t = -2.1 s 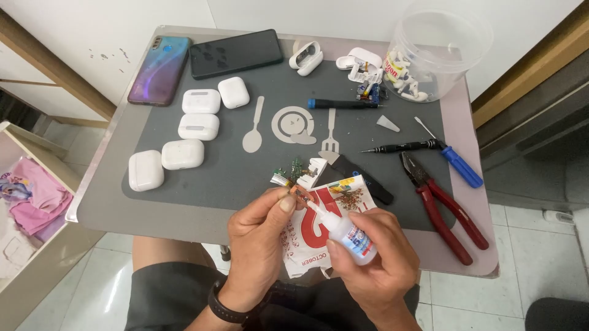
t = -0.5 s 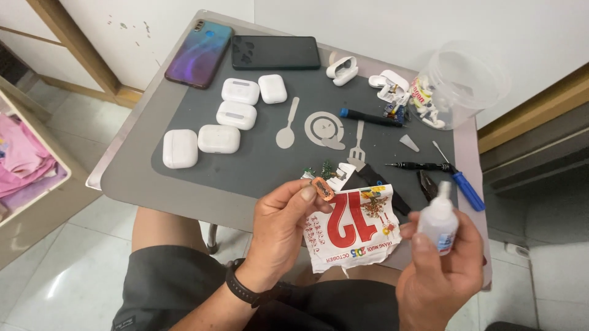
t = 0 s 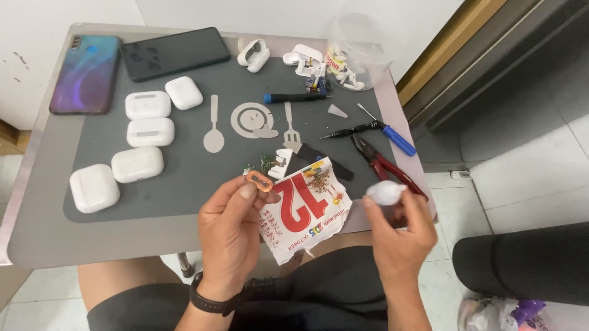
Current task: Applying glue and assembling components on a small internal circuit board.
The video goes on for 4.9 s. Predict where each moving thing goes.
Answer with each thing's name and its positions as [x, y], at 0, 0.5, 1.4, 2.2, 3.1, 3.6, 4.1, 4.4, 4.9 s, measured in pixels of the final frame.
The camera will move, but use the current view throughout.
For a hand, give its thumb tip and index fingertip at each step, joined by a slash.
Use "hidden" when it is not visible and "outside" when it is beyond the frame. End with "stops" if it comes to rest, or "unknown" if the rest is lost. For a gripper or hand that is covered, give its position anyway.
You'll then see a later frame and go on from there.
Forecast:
white glue bottle: [386, 193] [376, 184] stops
small oval copper coil: [260, 181] [249, 189] [274, 208] [280, 214] [262, 232] [257, 226] [309, 184] [323, 178] [337, 187]
left hand: [251, 188]/[258, 180] [239, 197]/[245, 185] [265, 213]/[275, 204] [249, 218]/[263, 223] [256, 237]/[264, 229] [252, 232]/[260, 225] [262, 234]/[269, 241] [287, 234]/[292, 225] [281, 236]/[278, 221]
right hand: [368, 197]/[383, 193] [359, 197]/[378, 186] [276, 215]/[284, 206] [282, 219]/[294, 210] [262, 238]/[274, 226] [262, 233]/[271, 222] [323, 195]/[303, 200] [334, 191]/[312, 193] [343, 193]/[335, 185]

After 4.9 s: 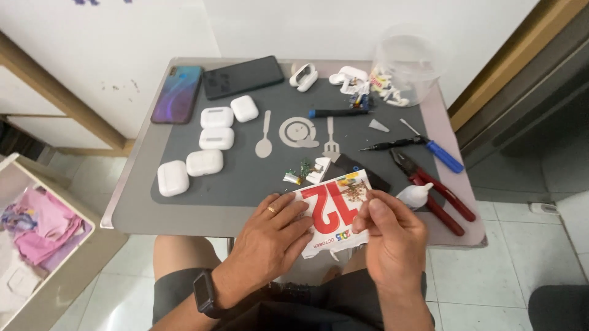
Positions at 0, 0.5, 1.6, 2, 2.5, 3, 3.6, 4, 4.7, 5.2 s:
small oval copper coil: [369, 196] [345, 203] [346, 215] [348, 212] [358, 212] [357, 207] [354, 208] [334, 199] [311, 213] [309, 212]
calendar page with red 12: [335, 214] [327, 207] stops
white earbud case insert with circuit board and battery: [313, 171] [313, 171] [313, 166] [315, 174] [267, 187] [265, 189] [264, 194] [263, 192] stops
left hand: [312, 235]/[311, 221] [296, 232]/[293, 221] [308, 178]/[299, 181] [303, 182]/[305, 175] [261, 195]/[262, 183] [253, 200]/[258, 176] [253, 207]/[253, 174] [254, 203]/[252, 178] [254, 203]/[255, 178] [249, 200]/[252, 176]
right hand: [374, 202]/[368, 194] [347, 209]/[349, 197] [345, 224]/[356, 210] [348, 220]/[357, 207] [358, 219]/[362, 205] [356, 210]/[360, 201] [354, 210]/[358, 201] [338, 201]/[338, 195] [324, 214]/[327, 201] unknown

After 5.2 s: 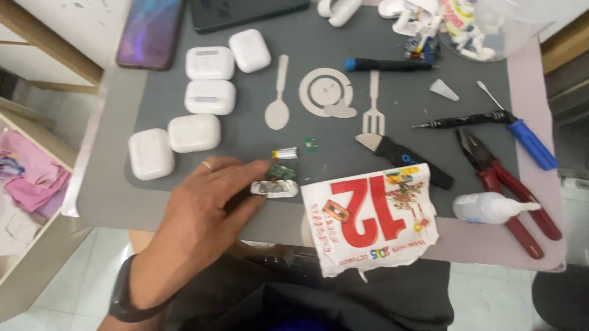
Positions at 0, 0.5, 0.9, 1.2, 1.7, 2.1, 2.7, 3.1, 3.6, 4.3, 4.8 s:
white earbud case insert with circuit board and battery: [276, 185] [272, 194] [272, 194] [273, 195] [282, 211] [292, 251] [301, 222] [285, 221] [312, 206] [309, 205] [259, 186]
left hand: [259, 197]/[264, 166] [256, 196]/[258, 166] [247, 177]/[256, 176] [269, 201]/[285, 167] [269, 232]/[241, 177] [263, 252]/[292, 218] [277, 222]/[290, 202] [276, 212]/[298, 191] [294, 234]/[299, 211] [293, 223]/[292, 211] [243, 194]/[239, 169]

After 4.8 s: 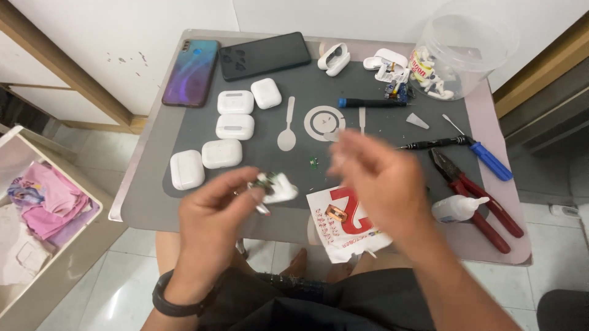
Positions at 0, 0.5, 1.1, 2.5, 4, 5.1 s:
white earbud case insert with circuit board and battery: [275, 188] [269, 185] [282, 187] outside outside outside
tiny green circuit board: [314, 162] [320, 152] [329, 139] outside outside outside
left hand: [262, 194]/[259, 175] [258, 185]/[256, 170] [274, 189]/[271, 171] outside outside/[320, 329] outside
right hand: [337, 162]/[337, 136] [309, 165]/[331, 171] [343, 145]/[338, 138] outside/[371, 278] outside/[354, 273] outside/[369, 303]

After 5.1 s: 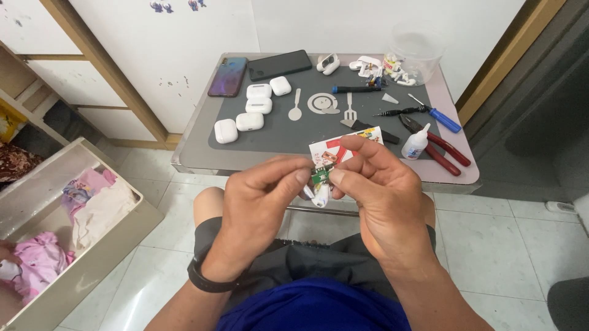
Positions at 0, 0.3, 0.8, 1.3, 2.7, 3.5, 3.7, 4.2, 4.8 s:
white earbud case insert with circuit board and battery: [320, 183] [321, 189] [326, 172] [313, 163] [317, 174] [317, 180] [319, 181] [320, 185] [319, 199]
tiny green circuit board: [320, 177] [324, 184] [328, 186] [344, 178] [319, 206] [324, 203] [328, 199] [321, 196] [321, 198]
left hand: [306, 173]/[315, 170] [308, 181]/[315, 176] [312, 188]/[318, 184] [300, 190]/[312, 187] [301, 192]/[300, 193] [304, 197]/[302, 190] [310, 201]/[300, 187] [310, 204]/[305, 181] [308, 197]/[310, 184]
right hand: [334, 174]/[339, 144] [339, 184]/[342, 149] [343, 188]/[353, 157] [357, 183]/[362, 154] [331, 206]/[340, 190] [332, 204]/[340, 194] [340, 201]/[351, 185] [333, 195]/[347, 174] [331, 192]/[346, 173]

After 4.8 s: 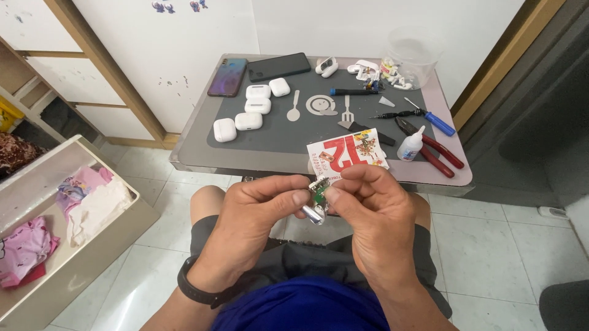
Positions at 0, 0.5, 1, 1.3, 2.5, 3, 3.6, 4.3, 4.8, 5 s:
white earbud case insert with circuit board and battery: [318, 198] [318, 199] [319, 197] [320, 196] [319, 202] [335, 204] [335, 213] [334, 204] [301, 198] [282, 203]
tiny green circuit board: [319, 197] [319, 196] [319, 193] [319, 192] [327, 196] [337, 193] [337, 208] [336, 200] [352, 237] hidden
left hand: [306, 196]/[309, 183] [304, 195]/[309, 183] [305, 191]/[313, 182] [308, 196]/[311, 186] [305, 192]/[309, 187] [323, 209]/[325, 191] [323, 211]/[325, 202] [318, 201]/[324, 192] [298, 209]/[298, 204] [278, 227]/[280, 224]
right hand: [330, 191]/[344, 173] [329, 191]/[341, 172] [331, 185]/[342, 173] [330, 186]/[340, 175] [340, 194]/[349, 176] [348, 194]/[355, 189] [344, 208]/[355, 219] [349, 196]/[356, 183] [359, 213]/[350, 218] [317, 213]/[304, 231]

